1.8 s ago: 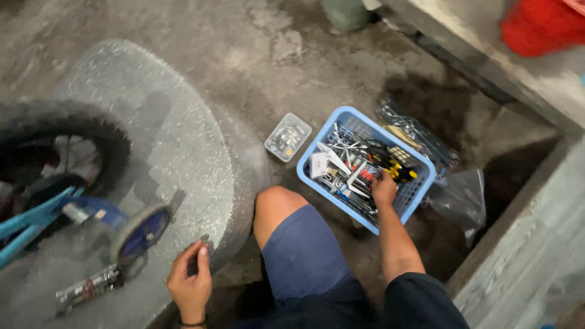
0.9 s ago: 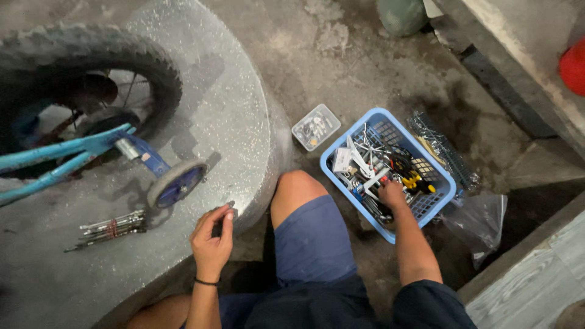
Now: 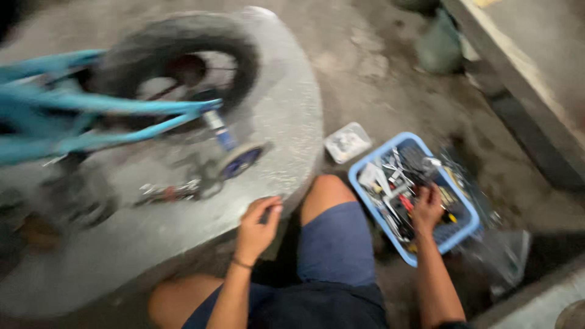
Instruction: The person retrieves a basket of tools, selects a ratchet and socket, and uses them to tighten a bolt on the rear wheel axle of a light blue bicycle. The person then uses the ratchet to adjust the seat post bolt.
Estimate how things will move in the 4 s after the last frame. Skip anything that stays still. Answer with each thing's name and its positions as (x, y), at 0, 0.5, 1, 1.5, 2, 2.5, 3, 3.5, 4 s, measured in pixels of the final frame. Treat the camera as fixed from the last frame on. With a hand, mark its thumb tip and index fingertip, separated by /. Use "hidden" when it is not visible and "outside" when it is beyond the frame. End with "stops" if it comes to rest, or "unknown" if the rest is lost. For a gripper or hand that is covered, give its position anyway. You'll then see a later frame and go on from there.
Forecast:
ratchet wrench with red and black handle: (427, 181) (312, 224) (238, 228) (232, 140) (232, 116) (230, 120) (239, 115) (226, 123) (234, 113)
chrome socket: (213, 120) (213, 120) (213, 120) (213, 120) (213, 120) (213, 120) (194, 115) (201, 116) (201, 109)
small dark socket adapter: (279, 198) (253, 183) (225, 166) (193, 147) (202, 124) (202, 123) (200, 127) hidden hidden
left hand: (279, 207)/(278, 198) (269, 242)/(264, 222) (203, 245)/(196, 224) (179, 178)/(160, 159) (197, 141)/(184, 126) (200, 138)/(186, 123) (210, 148)/(176, 118) (207, 145)/(181, 114) (200, 132)/(186, 114)
right hand: (424, 186)/(427, 181) (311, 222)/(309, 219) (233, 224)/(235, 219) (206, 159)/(210, 146) (212, 135)/(215, 122) (211, 133)/(217, 124) (212, 139)/(223, 125) (214, 141)/(215, 125) (220, 136)/(220, 115)

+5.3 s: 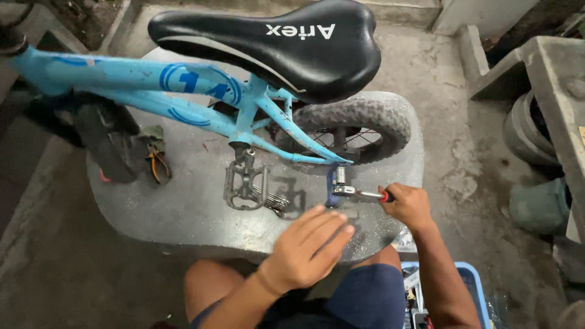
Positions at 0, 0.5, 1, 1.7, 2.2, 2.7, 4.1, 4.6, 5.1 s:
ratchet wrench with red and black handle: (373, 196) (349, 192) (349, 203) (351, 235) (349, 225) (348, 224) (373, 243) (379, 223) (366, 222)
light blue children's bicycle: (249, 104) (229, 100) (210, 96) (186, 133) (184, 104) (183, 96) (240, 141) (244, 134) (244, 134)
chrome socket: (340, 175) (310, 163) (318, 184) hidden hidden hidden (326, 210) (332, 192) (328, 191)
right hand: (378, 190)/(388, 194) (359, 204)/(362, 197) (358, 202)/(368, 217) (341, 237)/(358, 245) (349, 224)/(372, 237) (349, 240)/(355, 225) (389, 255)/(375, 234) (390, 233)/(383, 219) (374, 230)/(371, 217)

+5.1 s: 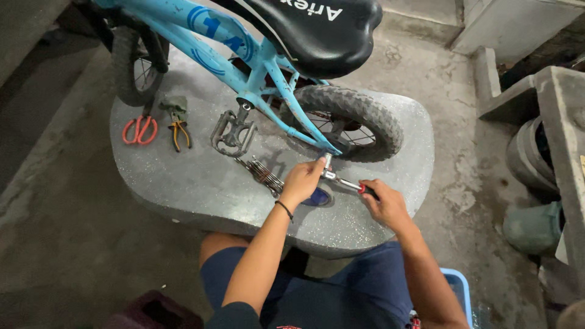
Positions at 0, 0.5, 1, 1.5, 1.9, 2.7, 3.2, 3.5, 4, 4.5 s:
ratchet wrench with red and black handle: (356, 187) (367, 179) (368, 181) (361, 183) (366, 175) (355, 181) (355, 175) (351, 177) (351, 187) (366, 179)
left hand: (323, 160)/(327, 170) (318, 156)/(318, 171) (334, 178)/(326, 162) (334, 178)/(326, 159) (326, 181)/(323, 156) (327, 178)/(325, 159) (325, 178)/(322, 159) stops
right hand: (363, 196)/(363, 183) (373, 189)/(377, 177) (376, 192)/(379, 175) (369, 191)/(370, 178) (367, 184)/(378, 178) (361, 192)/(360, 178) (364, 183)/(353, 161) (363, 185)/(349, 163) (355, 195)/(354, 183) (372, 187)/(366, 169)

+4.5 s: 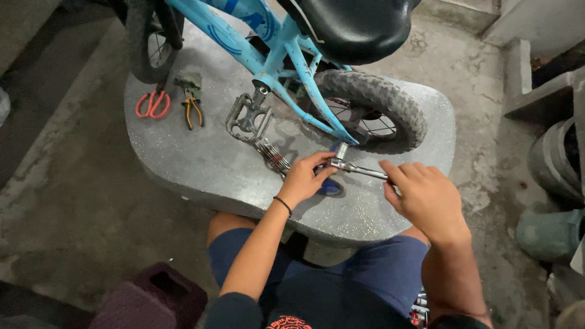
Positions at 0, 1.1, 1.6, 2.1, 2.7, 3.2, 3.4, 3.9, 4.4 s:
ratchet wrench with red and black handle: (380, 175) (379, 178) (376, 172) (358, 179) (383, 175) (381, 182) (364, 182) (382, 178) (384, 182)
left hand: (336, 170)/(334, 154) (336, 171)/(332, 157) (336, 172)/(333, 159) (335, 171)/(335, 158) (336, 173)/(333, 157) (348, 160)/(337, 164) (353, 165)/(336, 168) (339, 158)/(336, 159) (344, 162)/(337, 161)
right hand: (386, 184)/(382, 164) (387, 185)/(384, 171) (382, 175)/(378, 157) (362, 187)/(361, 177) (378, 180)/(365, 157) (385, 188)/(384, 178) (368, 189)/(366, 177) (382, 183)/(376, 167) (382, 186)/(382, 172)

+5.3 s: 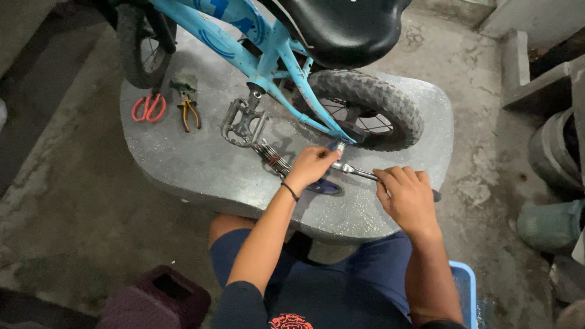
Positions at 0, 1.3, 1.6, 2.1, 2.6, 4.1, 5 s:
ratchet wrench with red and black handle: (380, 179) (383, 192) stops
left hand: (340, 153)/(331, 161) (334, 146)/(320, 133) (334, 122)/(315, 112) (336, 115)/(318, 107) (337, 114)/(321, 103) (336, 118)/(325, 112) (337, 119)/(326, 114)
right hand: (378, 186)/(375, 173) (342, 168)/(347, 156) (326, 151)/(329, 153) (327, 154)/(334, 155) (328, 157)/(329, 147) (344, 176)/(345, 169) (328, 186)/(334, 174)

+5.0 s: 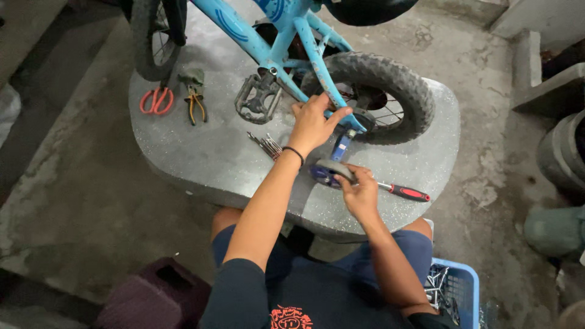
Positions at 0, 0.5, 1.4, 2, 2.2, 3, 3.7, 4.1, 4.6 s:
ratchet wrench with red and black handle: (390, 188) (390, 188) (390, 188) (390, 188) (386, 189) (393, 185) (390, 184) (380, 184) (364, 171)
chrome socket: hidden hidden hidden hidden hidden (364, 159) (355, 161) (357, 159) (345, 146)
left hand: (349, 112)/(337, 106) (324, 124)/(312, 113) (340, 153)/(336, 153) (341, 150)/(336, 150) (342, 143)/(336, 146) (339, 145)/(333, 146) (340, 143)/(335, 134) (340, 142)/(336, 133) (332, 137)/(332, 132)
right hand: (336, 179)/(344, 168) (337, 178)/(344, 167) (336, 176)/(341, 166) (371, 179)/(374, 171) (366, 189)/(370, 177) (363, 186)/(376, 166) (357, 176)/(368, 173) (356, 177)/(366, 170) (342, 165)/(352, 158)

